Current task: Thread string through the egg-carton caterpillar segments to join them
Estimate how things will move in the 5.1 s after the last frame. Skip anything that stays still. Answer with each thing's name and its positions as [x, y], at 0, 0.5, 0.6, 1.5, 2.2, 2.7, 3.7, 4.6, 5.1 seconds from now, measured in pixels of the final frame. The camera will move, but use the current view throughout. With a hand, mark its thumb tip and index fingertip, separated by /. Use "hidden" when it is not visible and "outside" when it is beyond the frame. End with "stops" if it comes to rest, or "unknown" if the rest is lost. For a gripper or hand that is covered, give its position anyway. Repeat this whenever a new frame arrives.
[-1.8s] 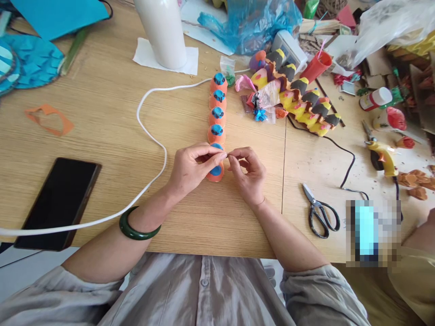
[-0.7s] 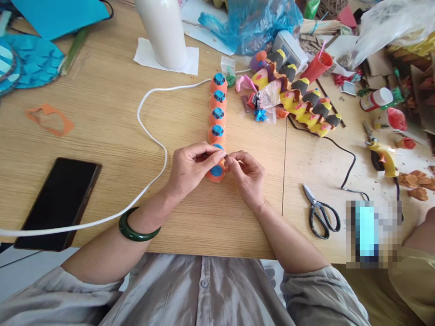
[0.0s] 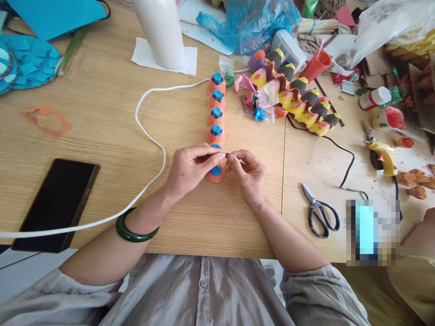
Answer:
small thin black strand: [226, 155] [226, 156] [227, 156] [227, 156] [225, 155] [226, 156] [228, 154] [228, 161] [221, 167]
left hand: [226, 155]/[228, 156] [227, 156]/[230, 155] [228, 156]/[229, 154] [226, 156]/[227, 155] [225, 155]/[225, 157] [226, 155]/[224, 157] [209, 135]/[214, 144] [222, 174]/[217, 148] [218, 176]/[217, 160]
right hand: [227, 155]/[227, 161] [226, 157]/[225, 163] [225, 157]/[225, 163] [226, 156]/[225, 163] [228, 154]/[226, 161] [226, 155]/[227, 161] [230, 152]/[231, 157] [230, 161]/[232, 163] [221, 172]/[224, 173]

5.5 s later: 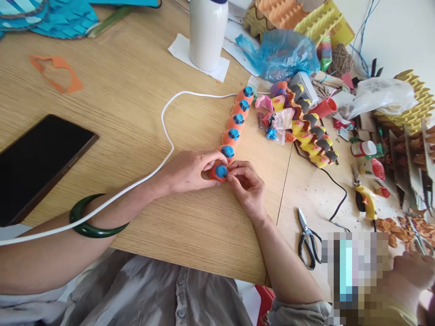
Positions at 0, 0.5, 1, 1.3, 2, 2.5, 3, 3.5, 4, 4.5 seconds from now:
small thin black strand: [228, 171] [228, 171] [228, 172] [229, 173] [230, 170] [232, 173] [233, 176] stops
left hand: [224, 181]/[224, 166] [220, 181]/[223, 166] [220, 179]/[224, 166] [223, 180]/[224, 166] [224, 176]/[225, 164] [225, 160]/[241, 146] [232, 184]/[249, 145] [234, 183]/[236, 178] [236, 178]/[233, 181] [234, 179]/[232, 183]
right hand: [228, 177]/[228, 178] [228, 176]/[228, 176] [234, 172]/[228, 174] [237, 171]/[231, 172] [237, 171]/[231, 172] [239, 179]/[241, 168] [228, 184]/[226, 183] [235, 182]/[234, 180] stops

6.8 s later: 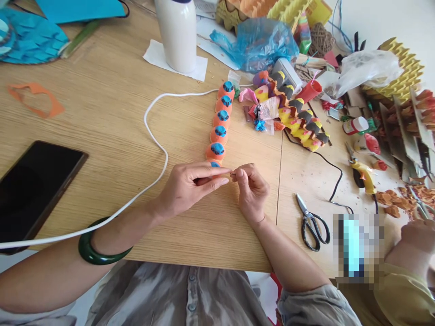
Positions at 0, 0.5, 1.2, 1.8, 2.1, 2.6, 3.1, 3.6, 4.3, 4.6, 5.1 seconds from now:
left hand: [227, 180]/[233, 173] [226, 177]/[231, 177] [219, 165]/[225, 162] [221, 170]/[228, 165] [225, 177]/[233, 171] [227, 176]/[226, 180] [226, 173]/[228, 172] [225, 173]/[229, 172] [221, 166]/[225, 165] [222, 167]/[226, 165] [228, 178]/[231, 175]
right hand: [238, 170]/[232, 181] [234, 173]/[226, 185] [235, 172]/[230, 180] [234, 171]/[230, 184] [233, 173]/[228, 186] [235, 173]/[224, 185] [227, 174]/[226, 181] [225, 176]/[223, 182] [234, 170]/[230, 180] [232, 171]/[230, 181] [230, 171]/[227, 188]

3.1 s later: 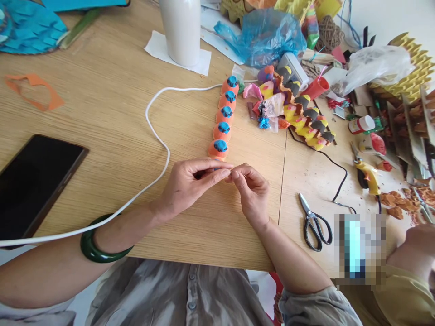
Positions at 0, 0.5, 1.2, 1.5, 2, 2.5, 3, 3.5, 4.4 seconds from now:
left hand: [230, 171]/[232, 170] [229, 171]/[233, 171] [225, 164]/[229, 163] [226, 165]/[229, 163] [232, 176]/[235, 173] [229, 171]/[228, 171] [228, 173]/[230, 173] [230, 172]/[232, 173] [231, 169]/[226, 181]
right hand: [231, 173]/[229, 179] [228, 175]/[226, 180] [238, 168]/[234, 178] [236, 169]/[234, 179] [234, 170]/[230, 186] [240, 170]/[229, 180] [237, 169]/[231, 181] [233, 176]/[232, 172] [230, 176]/[226, 174]

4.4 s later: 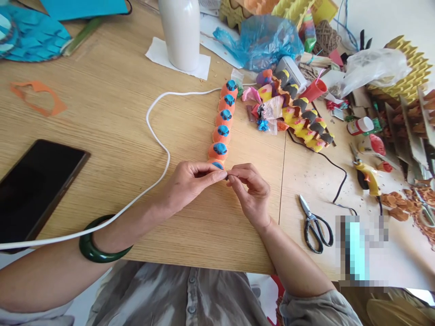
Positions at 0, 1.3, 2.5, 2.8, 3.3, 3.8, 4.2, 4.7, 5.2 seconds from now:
left hand: [230, 172]/[225, 183] [224, 172]/[232, 171] [225, 172]/[225, 175] [224, 169]/[229, 172] [218, 165]/[216, 166] [213, 166]/[211, 170] [216, 169]/[211, 174] [217, 170]/[212, 173] [217, 168]/[212, 170]
right hand: [229, 178]/[225, 177] [229, 175]/[226, 183] [228, 176]/[225, 179] [230, 174]/[229, 179] [233, 170]/[229, 176] stops

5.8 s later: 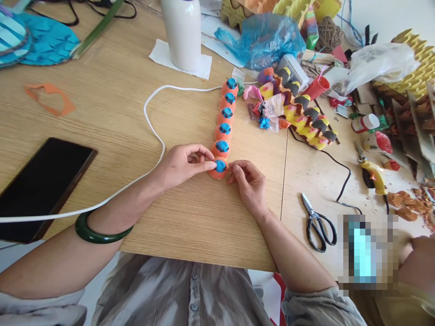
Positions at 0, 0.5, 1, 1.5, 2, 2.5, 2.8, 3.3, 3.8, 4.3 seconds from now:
orange egg-carton strip with blue dots: [225, 126] [224, 124] [224, 120] [226, 115] stops
small thin black strand: hidden hidden hidden hidden hidden [239, 169] [240, 169] [230, 154] [230, 154] [223, 158]
left hand: [219, 165]/[212, 161] [217, 171]/[217, 158] [219, 162]/[219, 152] [194, 121]/[214, 128] [226, 140]/[249, 138] [240, 171]/[245, 165] [237, 168]/[245, 168] [230, 154]/[229, 154] [230, 152]/[228, 154] [225, 159]/[229, 158]
right hand: [233, 164]/[229, 167] [233, 165]/[228, 166] [233, 164]/[227, 165] [244, 166]/[237, 162] [231, 175]/[227, 171] [244, 163]/[240, 173] [243, 165]/[238, 173] [256, 156]/[243, 164] [252, 158]/[246, 170] [251, 158]/[245, 173]

